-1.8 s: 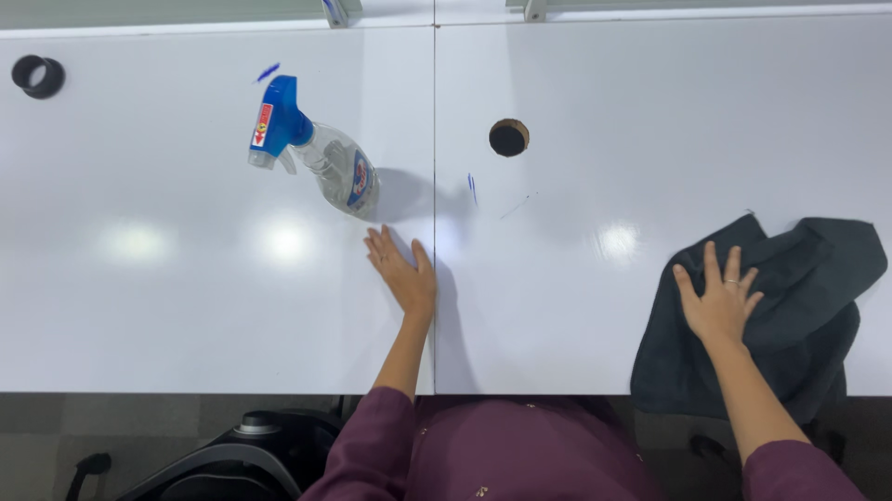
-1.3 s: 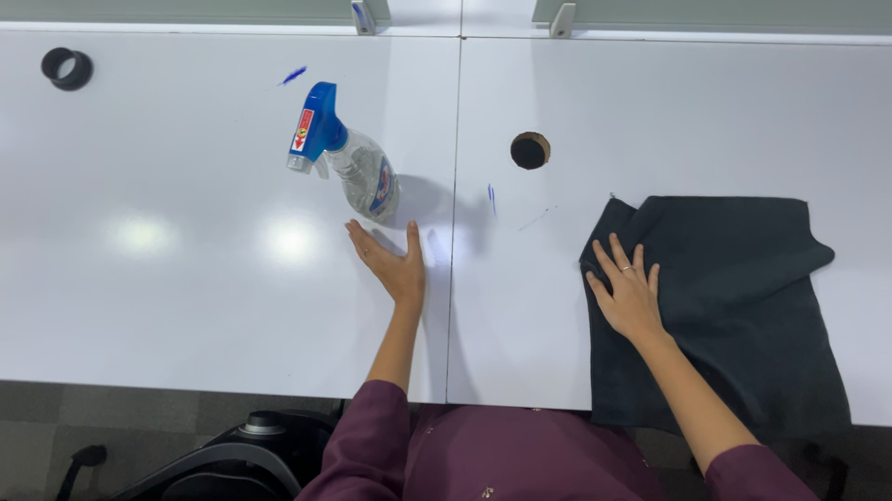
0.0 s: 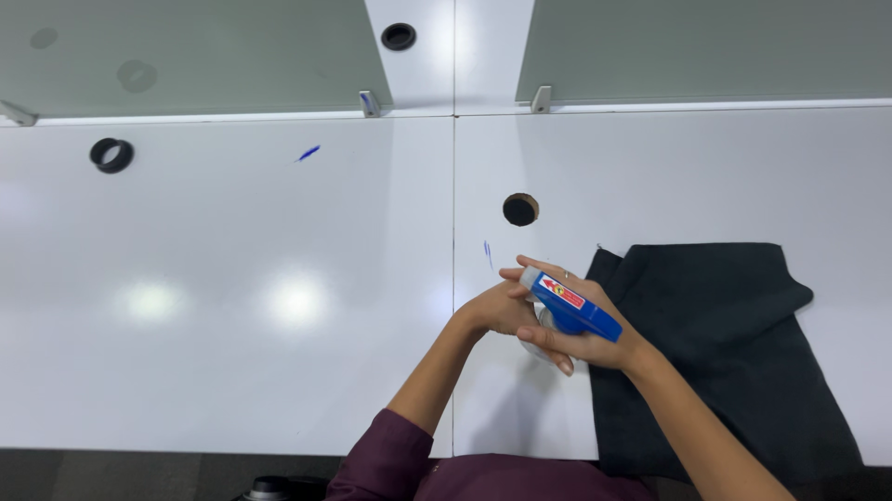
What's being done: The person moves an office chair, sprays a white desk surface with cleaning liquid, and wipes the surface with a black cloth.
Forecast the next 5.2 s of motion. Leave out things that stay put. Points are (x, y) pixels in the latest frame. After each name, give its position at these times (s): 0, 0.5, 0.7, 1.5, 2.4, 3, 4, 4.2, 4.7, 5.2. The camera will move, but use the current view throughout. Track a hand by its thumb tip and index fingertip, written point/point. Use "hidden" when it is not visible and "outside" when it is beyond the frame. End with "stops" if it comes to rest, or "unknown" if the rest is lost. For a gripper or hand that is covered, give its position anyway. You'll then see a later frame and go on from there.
clear spray bottle with blue trigger head: (560, 320) (639, 319) (666, 291) (621, 251) (683, 400) (602, 342) (353, 243) (345, 236) (388, 236) (388, 236)
black cloth: (719, 354) (719, 354) (719, 354) (719, 354) (719, 354) (719, 354) (719, 354) (719, 354) (755, 356) (775, 355)
left hand: (559, 369)/(561, 323) (597, 336)/(598, 277) (513, 257)/(485, 223) (487, 262)/(471, 233) (474, 253)/(468, 233) (533, 360)/(536, 283) (384, 248)/(355, 248) (376, 247)/(341, 242) (468, 318)/(432, 304) (511, 254)/(504, 234)
right hand: (519, 336)/(510, 277) (635, 306)/(630, 282) (644, 261)/(653, 245) (578, 194)/(591, 205) (609, 368)/(614, 359) (543, 329)/(549, 312) (539, 280)/(554, 246) (577, 274)/(591, 250) (636, 308)/(640, 291) (647, 379)/(610, 362)

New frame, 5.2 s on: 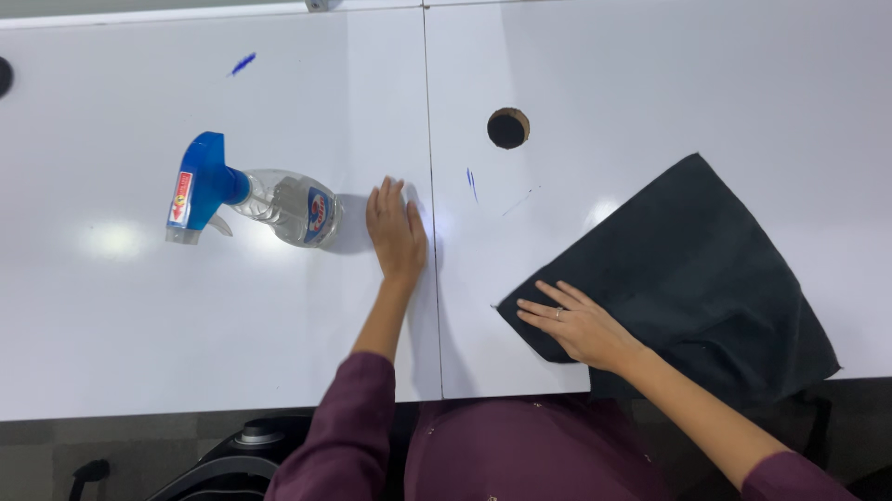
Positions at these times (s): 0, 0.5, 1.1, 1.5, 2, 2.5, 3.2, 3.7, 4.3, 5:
black cloth: (690, 289) (643, 260) (627, 255) (623, 248) (613, 234) (615, 235) (610, 237) (627, 282) (647, 231) (615, 204)
left hand: (410, 205)/(400, 183) (436, 185)/(432, 158) (434, 183)/(430, 156) (433, 181)/(427, 154) (434, 179)/(428, 152) stops
right hand: (561, 326)/(523, 312) (504, 215)/(497, 182) (515, 213)/(490, 182) (496, 221)/(488, 191) (486, 182)/(490, 173) (494, 163)/(494, 160) (486, 188)/(488, 186) (493, 342)/(475, 315) (544, 213)/(541, 184) (478, 191)/(471, 156)

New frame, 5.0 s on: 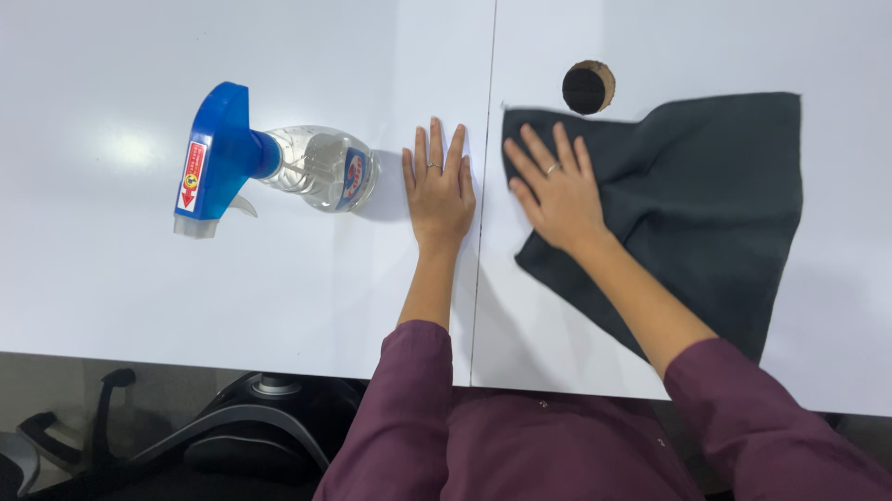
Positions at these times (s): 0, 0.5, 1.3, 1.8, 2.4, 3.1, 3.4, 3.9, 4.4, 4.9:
clear spray bottle with blue trigger head: (279, 159) (279, 159) (279, 159) (279, 159) (279, 159) (279, 159) (279, 159) (279, 159) (245, 140) (297, 172)
black cloth: (675, 217) (716, 230) (724, 103) (645, 77) (649, 69) (636, 142) (634, 176) (718, 202) (715, 210) (715, 210)
left hand: (465, 160)/(461, 126) (455, 164)/(449, 132) (463, 78)/(452, 40) (468, 80)/(457, 39) (460, 86)/(459, 41) (449, 74)/(448, 37) (437, 149)/(437, 129) (316, 185)/(209, 210) (279, 81)/(205, 113) (343, 106)/(293, 88)
right hand: (514, 185)/(509, 143) (633, 155)/(654, 115) (621, 11)/outside (493, 79)/(486, 34) (494, 42)/outside (507, 222)/(495, 184) (531, 261)/(521, 222) (613, 216)/(630, 176) (611, 217)/(631, 181) (614, 219)/(634, 186)

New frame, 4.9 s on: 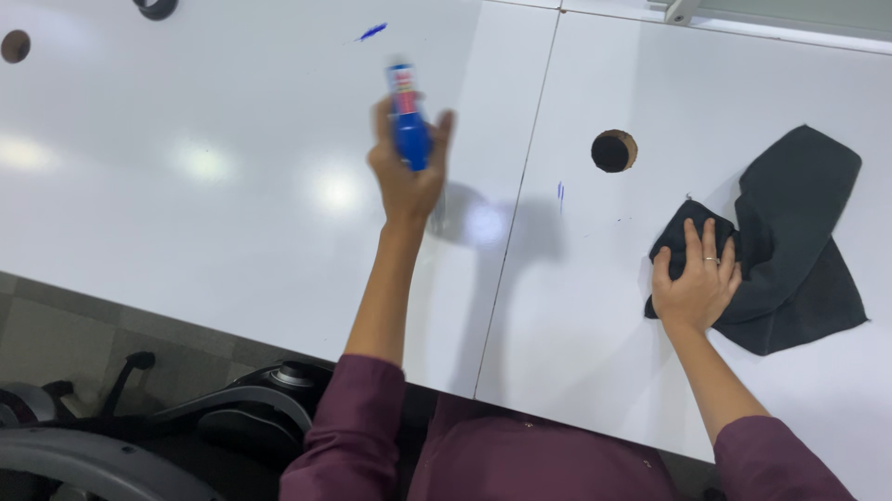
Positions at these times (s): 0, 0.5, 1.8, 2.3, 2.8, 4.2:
clear spray bottle with blue trigger head: (415, 160) (485, 273) (408, 181) (395, 174) (397, 170) (396, 184)
black cloth: (767, 250) (767, 250) (754, 249) (752, 243) (752, 235) (748, 234)
left hand: (446, 117)/(411, 99) (538, 244)/(531, 227) (416, 150)/(399, 126) (400, 144)/(388, 143) (420, 153)/(364, 131) (521, 196)/(514, 188)
right hand: (665, 251)/(688, 223) (667, 256)/(689, 228) (592, 231)/(575, 220) (604, 186)/(592, 176) (591, 211)/(591, 199) (601, 173)/(603, 171)

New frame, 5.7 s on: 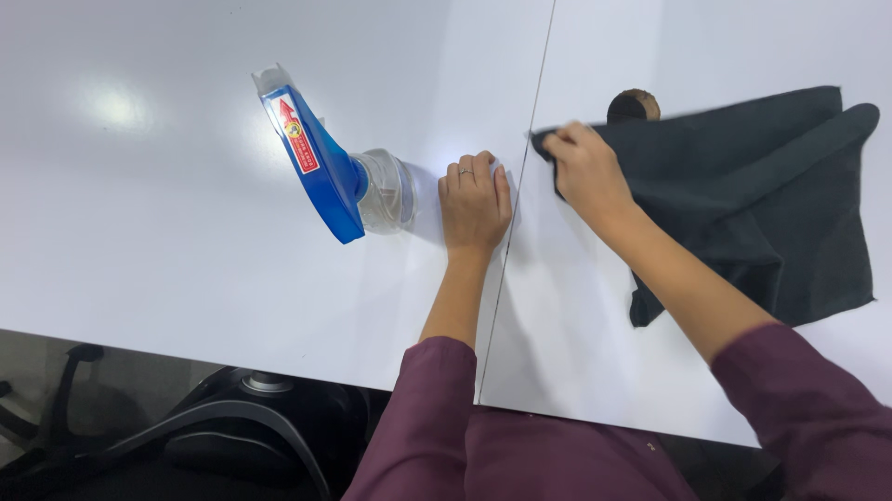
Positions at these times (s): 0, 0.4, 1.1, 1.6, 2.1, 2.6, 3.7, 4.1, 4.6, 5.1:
black cloth: (736, 209) (728, 210) (695, 268) (738, 268) (748, 288) (661, 297) (773, 302) (753, 283) (745, 283) (741, 275)
left hand: (500, 169)/(492, 160) (496, 170)/(493, 157) (495, 171)/(492, 158) (488, 185)/(483, 171) (483, 308)/(471, 276) (376, 325)/(352, 300) (334, 210)/(312, 184) (348, 191)/(324, 164) (351, 182)/(329, 155) (348, 179)/(327, 154)
right hand: (562, 152)/(550, 145) (535, 185)/(524, 178) (535, 287)/(539, 234) (643, 225)/(656, 183) (594, 262)/(591, 221) (492, 315)/(483, 270) (620, 238)/(628, 228) (630, 212)/(624, 201) (633, 237)/(624, 221) (635, 201)/(632, 191)

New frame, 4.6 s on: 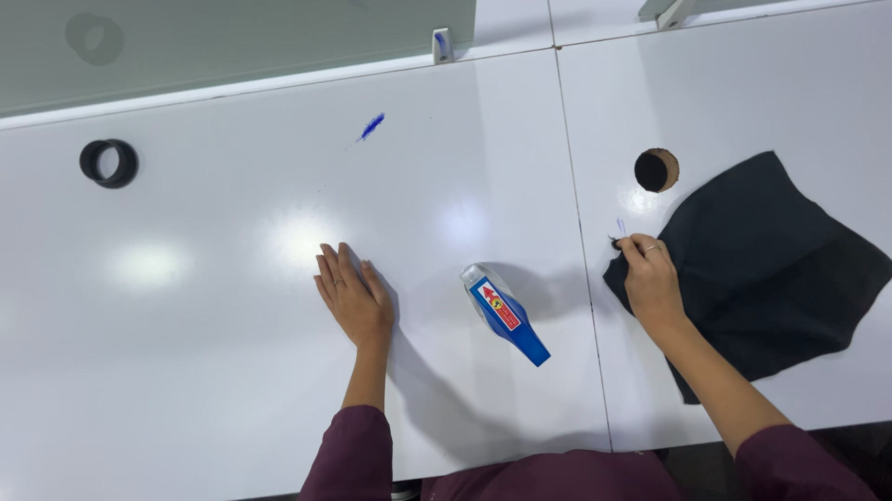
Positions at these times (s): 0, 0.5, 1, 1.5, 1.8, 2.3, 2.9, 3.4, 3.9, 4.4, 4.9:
black cloth: (753, 276) (747, 268) (746, 273) (740, 270) (744, 274) (751, 281) (759, 279) (763, 283) (771, 276) (761, 286) (766, 277)
right hand: (634, 253)/(622, 240) (628, 219)/(622, 210) (626, 246)/(616, 238) (634, 223)/(625, 216) (641, 247)/(631, 238) (633, 228)/(629, 224) (641, 228)/(635, 227) (648, 245)/(637, 239) (648, 258)/(635, 249) (640, 262)/(629, 256) (644, 239)/(641, 230)

